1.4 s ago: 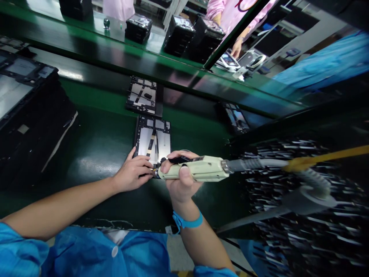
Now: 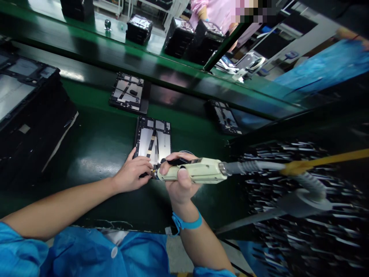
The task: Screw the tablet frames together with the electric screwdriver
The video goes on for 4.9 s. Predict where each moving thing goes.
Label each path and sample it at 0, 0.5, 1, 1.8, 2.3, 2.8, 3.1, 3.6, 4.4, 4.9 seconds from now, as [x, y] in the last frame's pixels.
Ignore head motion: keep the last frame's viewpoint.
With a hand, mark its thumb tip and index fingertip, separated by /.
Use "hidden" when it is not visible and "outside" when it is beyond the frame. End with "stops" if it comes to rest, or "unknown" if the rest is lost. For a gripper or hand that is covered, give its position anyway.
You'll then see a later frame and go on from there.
pale green electric screwdriver: [195, 171] [196, 171] [196, 171] [195, 173] [192, 176] [210, 176] [205, 175] [204, 178] [253, 186] [273, 192]
black tablet frame with silver panel: [128, 92] [128, 92] [128, 92] [128, 92] [128, 92] [128, 92] [128, 92] [128, 92] [81, 60] [100, 62]
left hand: [149, 175]/[152, 176] [150, 176]/[152, 174] [151, 178]/[156, 170] [152, 178]/[156, 170] [151, 178]/[156, 170] [150, 177]/[156, 171] [151, 177]/[155, 171] [151, 177]/[155, 172] [106, 75]/[96, 71] unknown
right hand: [179, 167]/[181, 158] [180, 168]/[181, 158] [178, 166]/[180, 157] [176, 167]/[180, 158] [169, 169]/[175, 160] [187, 168]/[190, 159] [184, 169]/[186, 160] [179, 172]/[184, 163] [191, 162]/[195, 156] unknown

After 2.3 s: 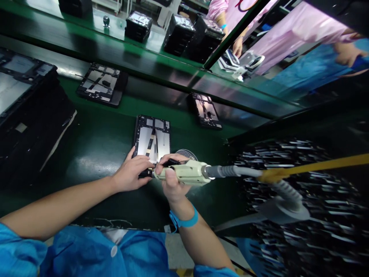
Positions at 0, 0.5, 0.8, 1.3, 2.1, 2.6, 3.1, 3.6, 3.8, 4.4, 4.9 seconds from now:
pale green electric screwdriver: [186, 173] [204, 174] [200, 173] [200, 175] [273, 192] [300, 202] [325, 213] [290, 181] [278, 165] stops
black tablet frame with silver panel: [100, 83] [100, 83] [100, 83] [100, 83] [77, 59] [96, 61] [113, 62] [135, 163] [137, 175] [145, 172] [146, 172]
left hand: [149, 177]/[154, 169] [148, 176]/[154, 170] [149, 176]/[153, 170] [149, 175]/[153, 171] [104, 74]/[94, 70] unknown
right hand: [166, 167]/[172, 159] [184, 166]/[187, 157] [181, 167]/[183, 159] [176, 170]/[181, 161] [188, 160]/[193, 155] unknown

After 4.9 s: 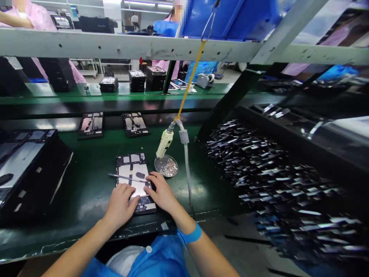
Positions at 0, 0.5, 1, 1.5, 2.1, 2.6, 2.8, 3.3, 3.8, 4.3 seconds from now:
pale green electric screwdriver: [165, 143] [165, 143] [165, 143] [165, 143] [165, 143] [165, 143] [165, 143] [165, 139] [176, 146] [172, 142]
black tablet frame with silver panel: [134, 182] [134, 180] [134, 180] [134, 180] [134, 180] [134, 180] [134, 180] [135, 179] [135, 168] [137, 161]
left hand: [137, 195]/[136, 192] [144, 196]/[145, 188] [137, 208]/[142, 201] [131, 214]/[137, 209] [135, 213]/[140, 209] [134, 212]/[139, 208] [135, 211]/[139, 208] [137, 208]/[140, 206] [135, 193]/[138, 190] [136, 183]/[139, 181]
right hand: [147, 186]/[146, 179] [143, 181]/[146, 181] [136, 198]/[135, 193] [147, 194]/[143, 192] [147, 191]/[143, 193] [159, 171]/[155, 172] [165, 157]/[168, 150] [155, 137]/[158, 136] [165, 149]/[169, 144] [165, 145]/[168, 141]

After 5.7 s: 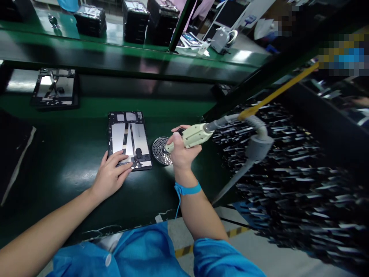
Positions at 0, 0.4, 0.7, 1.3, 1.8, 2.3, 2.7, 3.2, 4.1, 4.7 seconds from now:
pale green electric screwdriver: [191, 137] [145, 152] [140, 153] [156, 152] [149, 153] [153, 156] [199, 143] [189, 140] [136, 154] [135, 158]
right hand: [175, 132]/[180, 128] [143, 151]/[147, 141] [137, 153]/[142, 144] [139, 154]/[144, 144] [139, 153]/[142, 145] [131, 158]/[136, 151] [175, 137]/[180, 134] [168, 137]/[172, 134] [132, 154]/[136, 144] [125, 159]/[129, 149]

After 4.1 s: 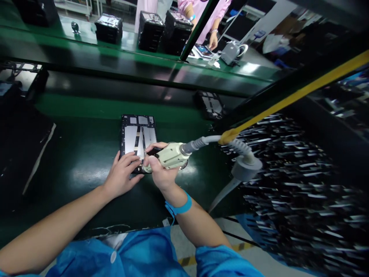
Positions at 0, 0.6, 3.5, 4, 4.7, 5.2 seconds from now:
pale green electric screwdriver: [170, 156] [162, 159] hidden hidden [195, 147] [195, 142]
black tablet frame with silver panel: [21, 78] [21, 78] hidden hidden [103, 67] [148, 181]
right hand: [148, 157]/[153, 147] [141, 160]/[145, 152] unknown

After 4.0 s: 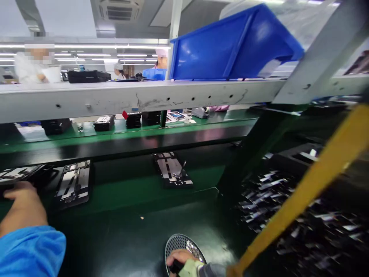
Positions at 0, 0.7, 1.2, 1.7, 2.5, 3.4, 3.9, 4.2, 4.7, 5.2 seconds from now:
pale green electric screwdriver: hidden [185, 265] [184, 253] [183, 250] [182, 254] [186, 259] [201, 259] [196, 256] [194, 261] [194, 261]
black tablet frame with silver panel: hidden [74, 180] outside outside outside outside [123, 275] [122, 257] stops

